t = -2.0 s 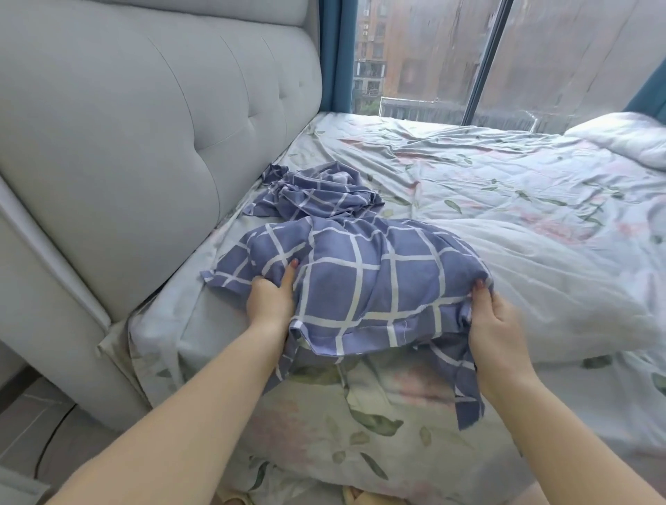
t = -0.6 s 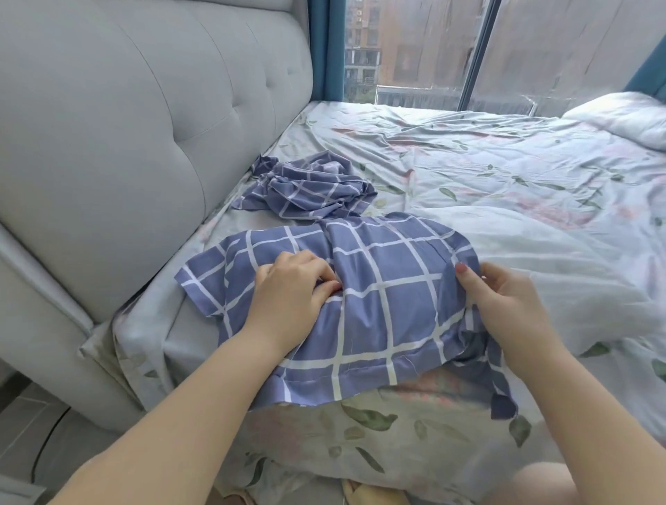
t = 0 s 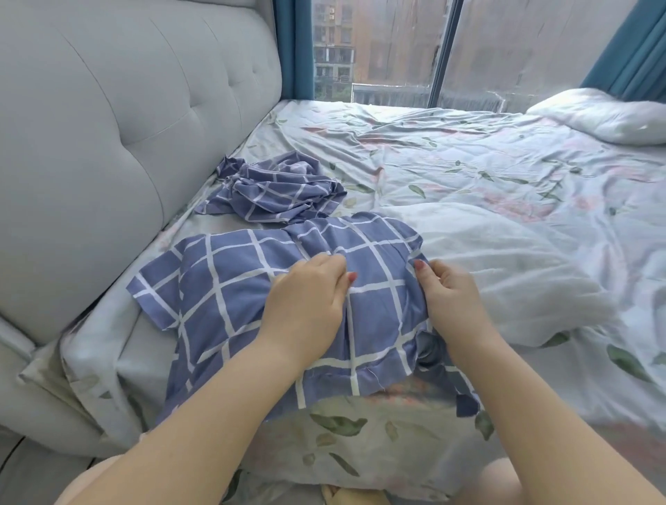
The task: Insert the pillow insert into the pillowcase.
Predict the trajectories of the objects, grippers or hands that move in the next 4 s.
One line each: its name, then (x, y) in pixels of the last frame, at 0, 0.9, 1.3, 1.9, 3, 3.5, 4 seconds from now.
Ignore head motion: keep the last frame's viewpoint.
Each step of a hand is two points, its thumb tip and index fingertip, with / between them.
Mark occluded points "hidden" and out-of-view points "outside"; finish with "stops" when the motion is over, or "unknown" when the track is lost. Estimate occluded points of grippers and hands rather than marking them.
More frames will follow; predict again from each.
blue checked pillowcase: (291, 307) (305, 315) (290, 322) (296, 320) (308, 310) (319, 309) (324, 301)
white pillow insert: (499, 271) (505, 275) (505, 275) (505, 275) (488, 275) (497, 276) (518, 266)
left hand: (348, 267)/(337, 290) (296, 271)/(306, 268) (223, 272)/(224, 273) (227, 267)/(235, 249) (271, 256)/(249, 258) (270, 262)/(216, 262) (239, 232)/(216, 243)
right hand: (413, 253)/(411, 282) (430, 260)/(441, 258) (301, 274)/(327, 286) (324, 254)/(330, 269) (346, 257)/(350, 269) (414, 238)/(439, 237) (443, 242)/(453, 239)

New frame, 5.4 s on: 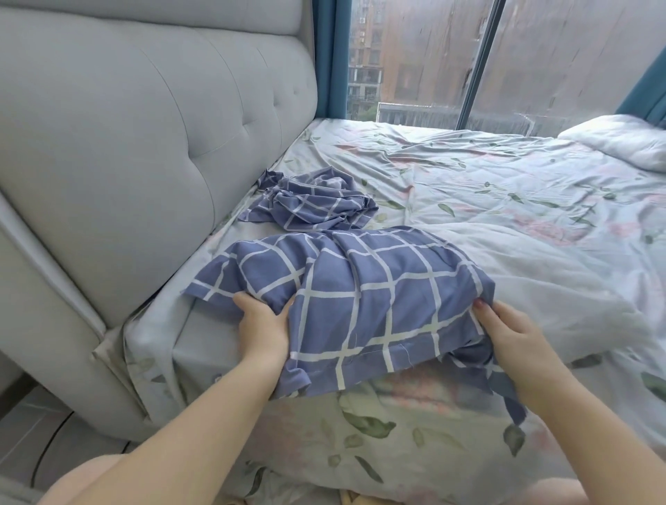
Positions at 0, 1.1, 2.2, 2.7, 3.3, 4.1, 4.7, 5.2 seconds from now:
blue checked pillowcase: (359, 307) (360, 309) (333, 306) (321, 288) (336, 288) (351, 313) (327, 303) (332, 301)
white pillow insert: (546, 286) (545, 285) (535, 287) (528, 307) (531, 305) (544, 294) (552, 302) (551, 292)
left hand: (294, 294)/(263, 302) (380, 315)/(365, 284) (433, 271)/(427, 283) (410, 273)/(403, 284) (356, 272)/(324, 291) (362, 269)/(334, 295) (407, 264)/(383, 290) (432, 269)/(411, 297)
right hand: (474, 298)/(453, 312) (490, 272)/(480, 302) (483, 294)/(456, 308) (449, 285)/(425, 299) (455, 280)/(430, 303) (486, 294)/(506, 324) (456, 277)/(476, 305) (437, 227)/(439, 260)

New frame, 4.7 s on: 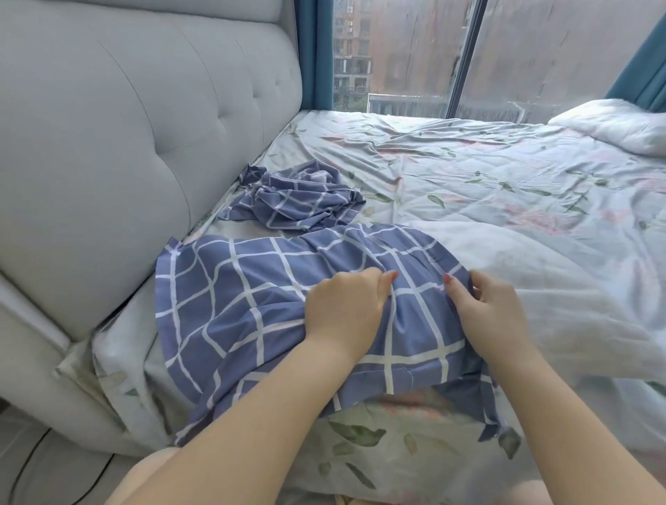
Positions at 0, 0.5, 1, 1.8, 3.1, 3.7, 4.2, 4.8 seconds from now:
blue checked pillowcase: (307, 307) (313, 305) (293, 305) (339, 303) (339, 309) (361, 297) (352, 309) (329, 304)
white pillow insert: (546, 297) (545, 286) (517, 287) (537, 296) (533, 291) (560, 277) (557, 278) (531, 305)
left hand: (391, 263)/(367, 291) (418, 267)/(396, 298) (410, 290)/(388, 313) (292, 252)/(234, 234) (292, 254)/(259, 259) (281, 236)/(245, 244) (267, 245)/(237, 257) (390, 302)/(396, 290)
right hand: (444, 274)/(466, 304) (423, 221)/(427, 255) (365, 258)/(374, 259) (433, 249)/(450, 244) (421, 252)/(428, 251) (484, 243)/(489, 239) (468, 263)/(477, 266) (581, 271)/(596, 277)

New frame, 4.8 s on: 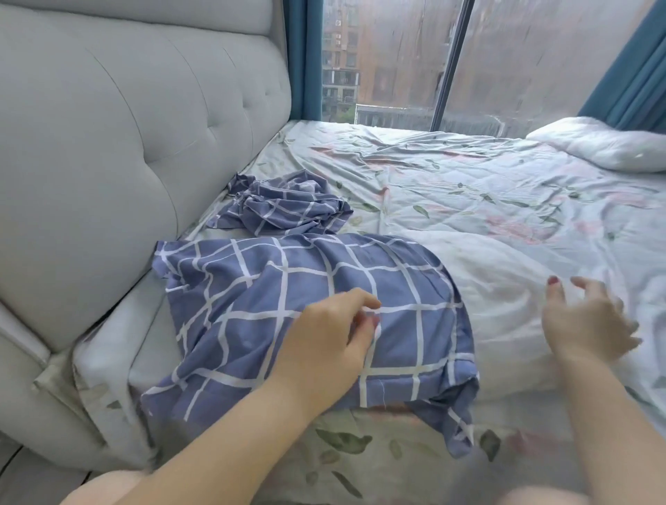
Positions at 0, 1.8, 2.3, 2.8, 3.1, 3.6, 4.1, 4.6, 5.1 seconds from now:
blue checked pillowcase: (317, 312) outside (351, 191) (338, 196) (335, 195) (301, 202) (263, 209) (262, 205) (258, 202)
white pillow insert: (510, 312) (588, 66) (371, 292) (373, 285) (382, 296) (391, 294) (360, 294) (350, 298) (338, 287)
left hand: (376, 310)/(381, 299) outside (252, 254)/(285, 281) (257, 245)/(273, 253) (265, 233)/(282, 249) (264, 263)/(295, 265) (183, 254)/(206, 281) (253, 282)/(253, 296) (237, 241)/(265, 244)
right hand: (555, 279)/(568, 285) outside/(653, 77) (436, 276)/(388, 303) (294, 366)/(295, 287) (305, 340)/(321, 297) (335, 260)/(356, 259) (277, 270)/(319, 271) (290, 268)/(313, 265) (314, 251)/(336, 260)

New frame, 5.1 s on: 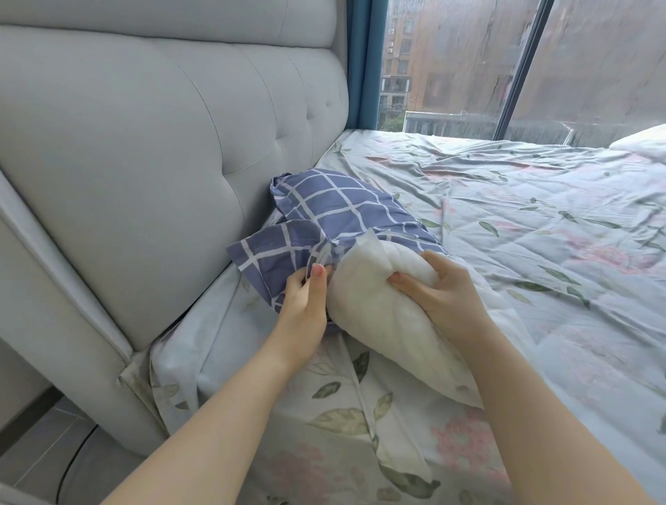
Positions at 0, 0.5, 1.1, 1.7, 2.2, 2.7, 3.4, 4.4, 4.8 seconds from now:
blue checked pillowcase: (333, 219) (331, 219) (329, 217) (316, 203) (326, 217) (331, 224) (310, 228) (317, 215) (312, 210)
white pillow insert: (411, 312) (408, 311) (407, 308) (384, 307) (383, 332) (378, 341) (339, 357) (331, 336) (317, 352)
left hand: (313, 259)/(335, 261) (325, 278)/(312, 267) (314, 257)/(315, 261) (310, 254)/(320, 267) (264, 240)/(299, 272) (256, 241)/(296, 255) (254, 248)/(278, 289) (222, 246)/(258, 260) (274, 264)/(295, 278)
right hand: (389, 274)/(414, 285) (391, 268)/(408, 277) (390, 269)/(407, 280) (359, 254)/(373, 225) (330, 280)/(302, 322) (326, 262)/(291, 321) (304, 248)/(242, 297) (433, 262)/(373, 272) (346, 241)/(313, 258)

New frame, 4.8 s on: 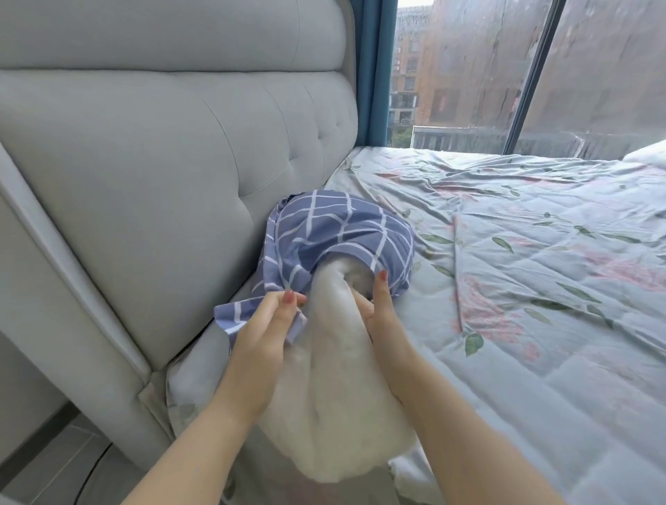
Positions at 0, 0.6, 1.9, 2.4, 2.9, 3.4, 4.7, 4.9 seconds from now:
blue checked pillowcase: (328, 234) (317, 240) (307, 251) (314, 252) (312, 252) (319, 254) (323, 249) (321, 245)
white pillow insert: (333, 375) (321, 350) (332, 370) (336, 372) (343, 373) (319, 384) (326, 354) (334, 345)
left hand: (291, 288)/(311, 300) (270, 320)/(287, 350) (223, 300)/(251, 303) (238, 298)/(255, 312) (268, 305)/(283, 310) (247, 316)/(246, 324) (271, 344)/(248, 337) (264, 314)/(247, 325)
right hand: (361, 264)/(327, 279) (396, 251)/(371, 251) (305, 293)/(246, 324) (315, 282)/(258, 317) (299, 288)/(238, 331) (325, 280)/(279, 318) (339, 338)/(333, 331) (307, 350)/(293, 315)

